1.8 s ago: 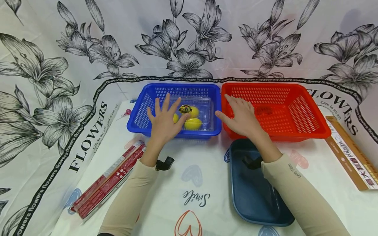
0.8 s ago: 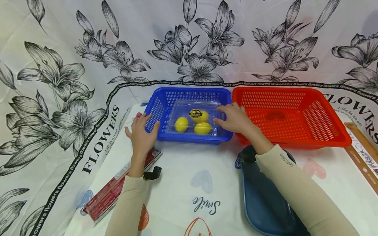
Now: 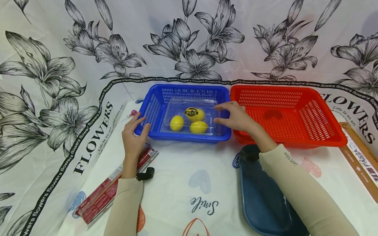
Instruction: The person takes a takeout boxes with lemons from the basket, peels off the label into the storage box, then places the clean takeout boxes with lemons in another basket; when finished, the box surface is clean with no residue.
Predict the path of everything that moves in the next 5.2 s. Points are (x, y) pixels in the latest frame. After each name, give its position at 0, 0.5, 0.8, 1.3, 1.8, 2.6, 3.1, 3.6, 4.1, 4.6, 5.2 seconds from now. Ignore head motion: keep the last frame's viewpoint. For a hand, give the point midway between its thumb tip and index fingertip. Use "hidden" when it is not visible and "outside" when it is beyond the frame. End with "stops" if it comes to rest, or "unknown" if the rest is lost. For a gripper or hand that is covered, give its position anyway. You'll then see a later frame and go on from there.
clear plastic takeout box with three lemons: (191, 118) (191, 118) (189, 118) (187, 118) (188, 118) (187, 118) (187, 117) (187, 111) stops
round black and gold sticker label: (191, 112) (191, 112) (189, 113) (188, 112) (188, 112) (187, 112) (187, 112) (187, 105) stops
right hand: (210, 114) (211, 113) (208, 114) (205, 114) (202, 117) (181, 127) (171, 135) (171, 128) (194, 107) (203, 106) (202, 105)

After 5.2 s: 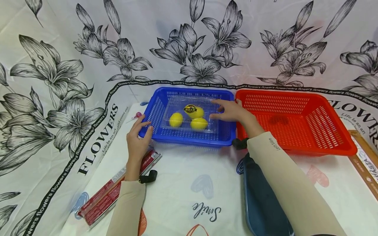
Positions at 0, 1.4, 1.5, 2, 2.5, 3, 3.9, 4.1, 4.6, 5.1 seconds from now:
clear plastic takeout box with three lemons: (190, 114) (186, 116) (186, 116) (186, 116) (190, 114) (191, 114) (200, 102) (205, 108) (211, 138) (208, 171)
round black and gold sticker label: (190, 109) (186, 110) (186, 110) (186, 111) (188, 109) (189, 109) (200, 95) (206, 102) (211, 133) (208, 166)
right hand: (207, 109) (203, 111) (202, 111) (202, 109) (204, 106) (206, 107) (225, 98) (233, 105) (242, 139) (239, 171)

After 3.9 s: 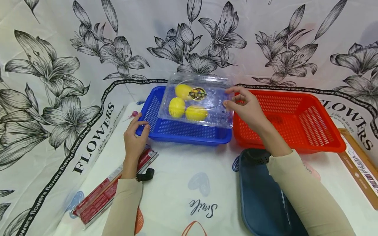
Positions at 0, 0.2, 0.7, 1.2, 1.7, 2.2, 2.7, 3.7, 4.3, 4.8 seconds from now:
clear plastic takeout box with three lemons: (197, 100) (202, 106) (207, 136) (205, 168) (202, 174) stops
round black and gold sticker label: (197, 94) (203, 100) (208, 130) (205, 163) (199, 171) stops
right hand: (222, 97) (229, 104) (238, 137) (234, 167) (224, 175) (222, 176) (223, 176) (226, 164) (226, 157) (204, 164)

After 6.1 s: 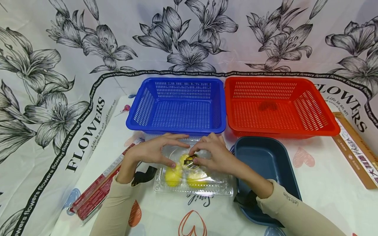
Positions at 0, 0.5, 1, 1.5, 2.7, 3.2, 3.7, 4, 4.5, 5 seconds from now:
round black and gold sticker label: (191, 160) (194, 163) (195, 164) (221, 146) (250, 160) stops
right hand: (187, 161) (188, 158) (188, 157) (218, 141) (250, 155) (276, 134) (318, 116) (318, 117) (321, 117) (324, 117)

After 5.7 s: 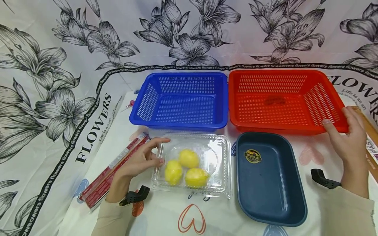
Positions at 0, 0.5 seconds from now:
left hand: (161, 153) (156, 141)

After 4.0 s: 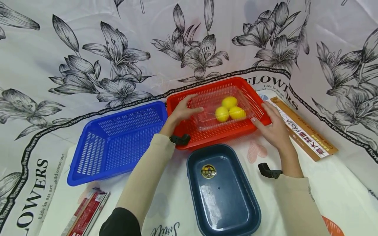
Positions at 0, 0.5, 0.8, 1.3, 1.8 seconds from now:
left hand: (197, 101) (184, 86) (152, 95) (92, 146) (73, 196)

